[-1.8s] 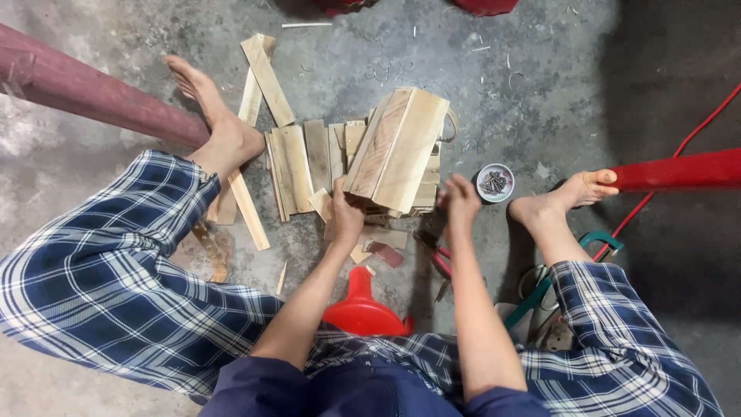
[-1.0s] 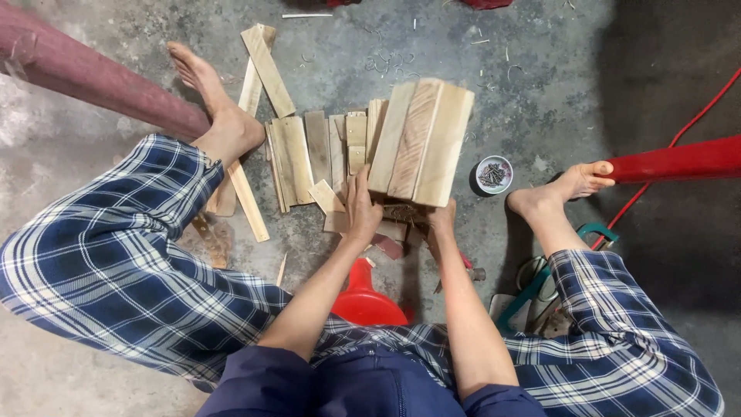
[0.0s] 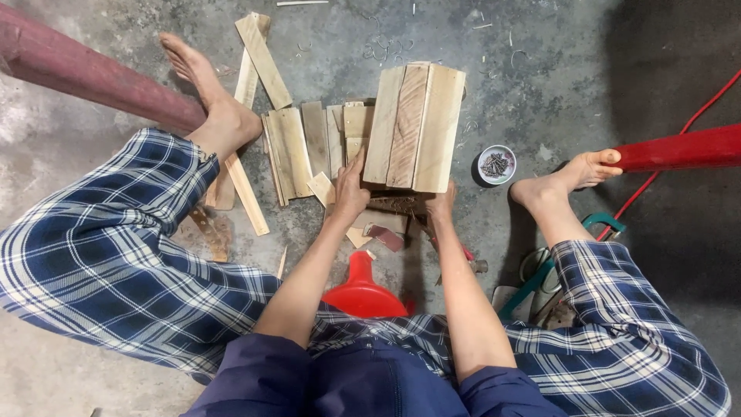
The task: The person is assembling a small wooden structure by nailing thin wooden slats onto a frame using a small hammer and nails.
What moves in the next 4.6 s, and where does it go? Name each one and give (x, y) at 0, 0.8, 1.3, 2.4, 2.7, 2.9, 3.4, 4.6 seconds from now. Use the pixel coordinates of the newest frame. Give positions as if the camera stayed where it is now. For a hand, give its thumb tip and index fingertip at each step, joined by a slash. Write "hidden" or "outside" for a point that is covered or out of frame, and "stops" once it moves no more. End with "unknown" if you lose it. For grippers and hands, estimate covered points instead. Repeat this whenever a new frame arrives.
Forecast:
left hand: (361, 193)/(362, 148) (369, 185)/(372, 160) (371, 181)/(370, 160) (393, 201)/(389, 203) (393, 200)/(389, 200) (396, 195)/(391, 194) (402, 191)/(395, 189) (399, 204)/(394, 202)
right hand: (421, 185)/(428, 174) (418, 192)/(420, 190) (412, 188)/(419, 188) (415, 189)/(421, 184) (417, 188)/(420, 182) (420, 190)/(424, 185) (499, 170)/(494, 161) (493, 160)/(492, 166)

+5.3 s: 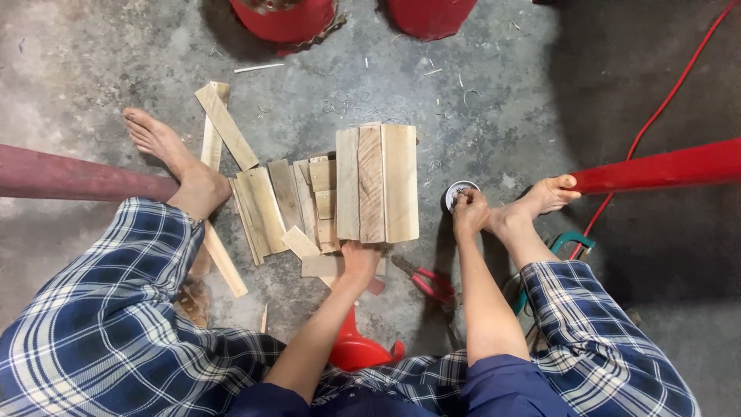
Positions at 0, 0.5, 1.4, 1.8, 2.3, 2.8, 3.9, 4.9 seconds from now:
right hand: (464, 196)/(465, 194) (478, 196)/(472, 187) (477, 210)/(466, 195) (476, 210)/(462, 197) (474, 212)/(457, 204) (472, 210)/(457, 203) (467, 207)/(457, 199) (476, 209)/(465, 193)

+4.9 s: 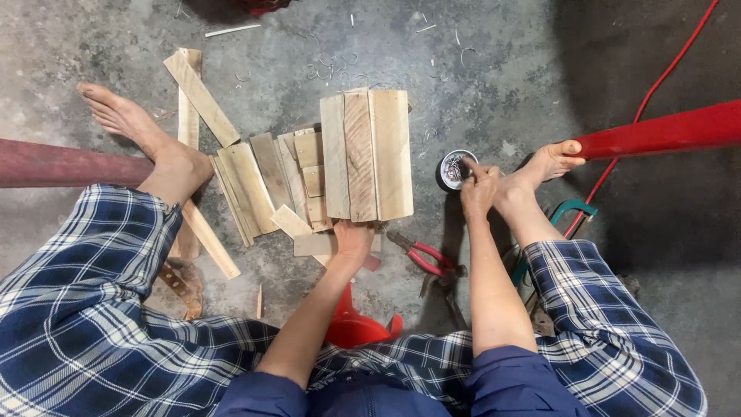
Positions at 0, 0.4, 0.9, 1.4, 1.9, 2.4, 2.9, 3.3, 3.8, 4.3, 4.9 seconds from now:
right hand: (472, 181)/(461, 164) (469, 187)/(456, 183) (456, 173)/(457, 172) (454, 170)/(460, 169) (473, 159)/(476, 160) (467, 181)/(469, 175) (466, 175)/(465, 168) (465, 181)/(451, 173) (464, 182)/(448, 175) (460, 183)/(446, 180) (462, 184)/(449, 173)

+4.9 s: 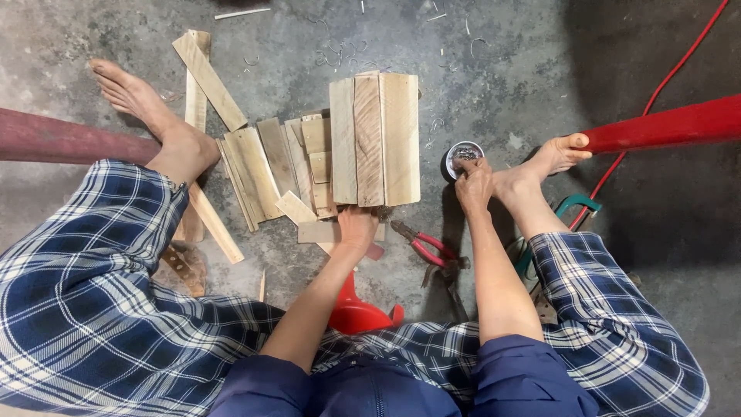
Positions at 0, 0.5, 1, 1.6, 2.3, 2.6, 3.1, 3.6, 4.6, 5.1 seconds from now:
right hand: (466, 175)/(453, 165) (461, 176)/(451, 168) (468, 172)/(456, 168) (483, 171)/(469, 160) (479, 177)/(463, 162) (475, 180)/(465, 166) (476, 178)/(462, 168) (477, 178)/(461, 170) (473, 178)/(456, 166) (473, 171)/(465, 167)

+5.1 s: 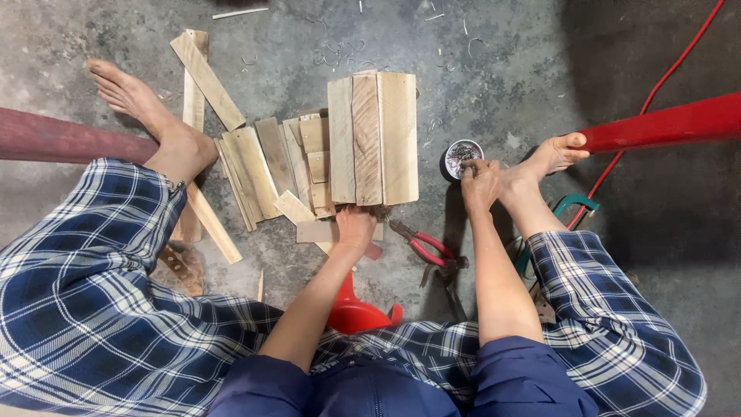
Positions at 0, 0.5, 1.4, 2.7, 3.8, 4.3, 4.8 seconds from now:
left hand: (369, 213)/(366, 219) (371, 212)/(368, 220) (371, 214)/(368, 217) (366, 213)/(367, 217) (368, 205)/(371, 208) (367, 202)/(369, 206) (367, 197)/(367, 197)
right hand: (470, 172)/(462, 167) (463, 168)/(465, 170) (458, 166)/(462, 170) (443, 191)/(442, 189) (383, 200)/(390, 201) (379, 196)/(381, 201) (377, 197)/(382, 200)

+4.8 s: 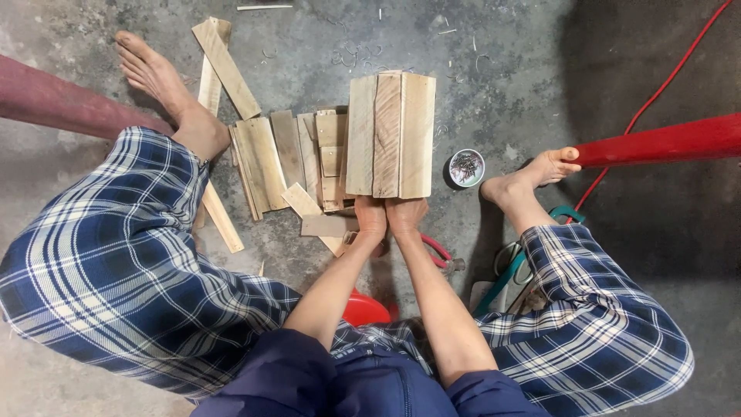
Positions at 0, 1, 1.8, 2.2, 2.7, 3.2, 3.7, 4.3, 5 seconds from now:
red-handled pliers: (435, 250) (418, 242) (421, 241) (415, 230) (408, 208) stops
left hand: (381, 189)/(380, 190) (391, 191)/(381, 182) (392, 192)/(383, 184) (387, 191)/(379, 181) (386, 192)/(379, 180) (387, 190)/(377, 175) (386, 188)/(379, 175) (385, 190)/(381, 188) (382, 210)/(379, 214)
right hand: (393, 188)/(397, 192) (425, 243)/(438, 231) (428, 264)/(438, 246) (415, 254)/(431, 236) (401, 226)/(416, 213) (396, 223)/(413, 211) stops

